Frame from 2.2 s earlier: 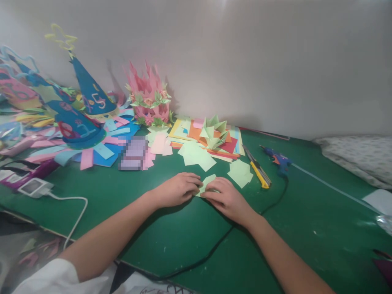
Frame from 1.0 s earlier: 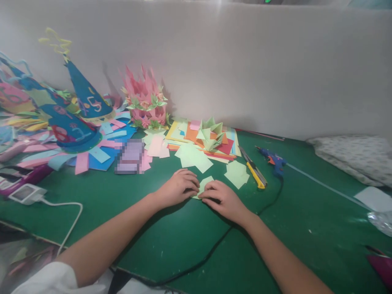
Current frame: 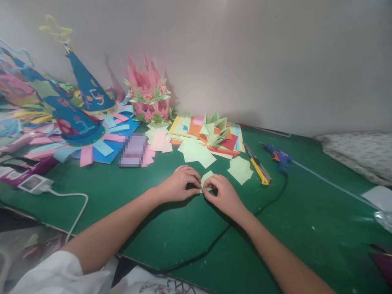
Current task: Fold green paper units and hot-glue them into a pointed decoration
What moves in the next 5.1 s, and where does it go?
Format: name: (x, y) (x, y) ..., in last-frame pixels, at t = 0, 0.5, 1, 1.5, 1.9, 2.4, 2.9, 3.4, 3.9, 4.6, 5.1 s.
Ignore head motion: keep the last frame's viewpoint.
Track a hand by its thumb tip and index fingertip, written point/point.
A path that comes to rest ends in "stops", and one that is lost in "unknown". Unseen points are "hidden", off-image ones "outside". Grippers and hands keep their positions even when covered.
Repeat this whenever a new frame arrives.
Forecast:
left hand: (201, 193)/(202, 191) (200, 193)/(201, 190) (199, 193)/(198, 194) (195, 192)/(200, 196) (186, 193)/(196, 202) (191, 194)/(198, 198) (197, 197)/(196, 198) (200, 203)/(207, 202) (204, 207)/(211, 204) (204, 209)/(213, 207) (207, 210)/(217, 199)
right hand: (205, 188)/(206, 191) (205, 188)/(205, 189) (205, 188)/(205, 189) (204, 187)/(205, 189) (204, 187)/(204, 189) (204, 187)/(204, 188) (211, 183)/(211, 185) (218, 180)/(214, 182) (212, 180)/(210, 175) (212, 178)/(211, 174) (212, 176)/(210, 178)

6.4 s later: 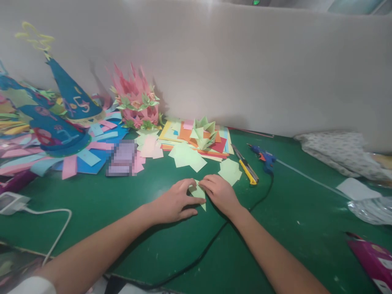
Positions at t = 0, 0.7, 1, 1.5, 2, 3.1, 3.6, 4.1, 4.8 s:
left hand: (197, 212)/(206, 202) (197, 212)/(207, 202) (197, 212)/(206, 202) (198, 212)/(206, 201) (198, 212)/(207, 201) (198, 213)/(197, 186) stops
right hand: (202, 184)/(199, 188) (201, 185)/(200, 189) (201, 184)/(199, 188) (200, 186)/(199, 190) (204, 188)/(196, 190) (202, 188)/(196, 189) (202, 188)/(196, 189) (203, 189)/(196, 188) (208, 181)/(203, 180)

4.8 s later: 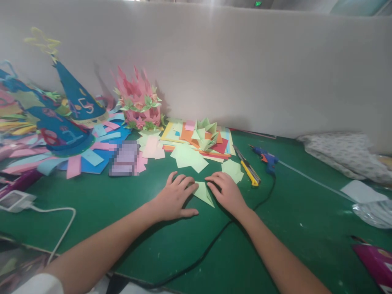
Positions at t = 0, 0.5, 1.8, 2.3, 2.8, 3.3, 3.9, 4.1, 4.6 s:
right hand: (210, 182)/(205, 181) (205, 185)/(204, 184) (204, 188)/(201, 189) (205, 189)/(201, 191) (205, 190)/(201, 193) stops

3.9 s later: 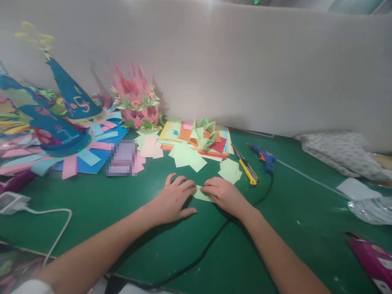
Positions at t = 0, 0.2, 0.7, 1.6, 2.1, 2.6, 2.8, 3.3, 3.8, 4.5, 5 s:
light green folded paper unit: (201, 194) (201, 194) (201, 194) (199, 192) (200, 189) (199, 186) stops
left hand: (197, 211)/(199, 192) (197, 210)/(199, 192) (196, 205)/(198, 194) (188, 188)/(197, 193) (195, 194)/(196, 194) stops
right hand: (205, 190)/(200, 191) (205, 190)/(201, 192) (206, 190)/(201, 192) (206, 190)/(194, 184) (206, 196)/(204, 192) (200, 200)/(197, 201) (199, 194)/(199, 196) (198, 192)/(198, 193) (197, 191)/(199, 192) (211, 192)/(208, 194) (205, 194)/(200, 193)

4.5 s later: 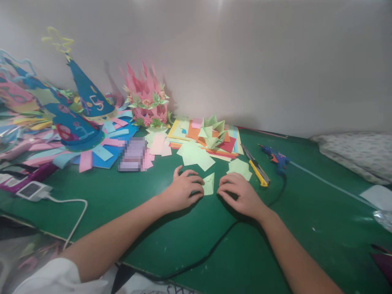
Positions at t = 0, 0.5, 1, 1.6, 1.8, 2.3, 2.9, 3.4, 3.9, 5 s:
left hand: (203, 194)/(203, 197) (202, 192)/(203, 195) (203, 193)/(204, 191) (202, 193)/(205, 190) (202, 193)/(205, 190) (201, 191)/(204, 189) (201, 191)/(201, 189) (202, 192)/(202, 194) (202, 192)/(202, 195) (210, 181)/(203, 181)
right hand: (220, 191)/(216, 193) (213, 194)/(208, 192) (212, 193)/(207, 195) (209, 193)/(205, 192) (209, 192)/(206, 194) (208, 188)/(208, 191) (209, 189)/(207, 189) (210, 186)/(206, 181) (212, 185)/(201, 178) (209, 185)/(208, 189)

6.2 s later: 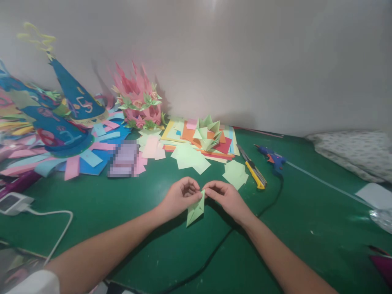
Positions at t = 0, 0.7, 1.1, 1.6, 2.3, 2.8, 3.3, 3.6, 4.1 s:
light green folded paper unit: (196, 209) (195, 210) (196, 210) (195, 211) (195, 211) (197, 211) (199, 202) (199, 204) (201, 199)
left hand: (207, 195)/(198, 190) (204, 197)/(196, 193) (204, 196)/(198, 192) (205, 196)/(195, 191) (207, 198)/(194, 191) (209, 197)/(194, 190) (204, 190)/(194, 181) (205, 193)/(194, 184) (201, 189)/(201, 181)
right hand: (204, 189)/(203, 190) (203, 192)/(202, 194) (204, 192)/(203, 194) (203, 191)/(201, 194) (204, 190)/(204, 195) (205, 185)/(205, 196) (201, 192)/(204, 197) (201, 193)/(205, 200) (202, 191)/(206, 196)

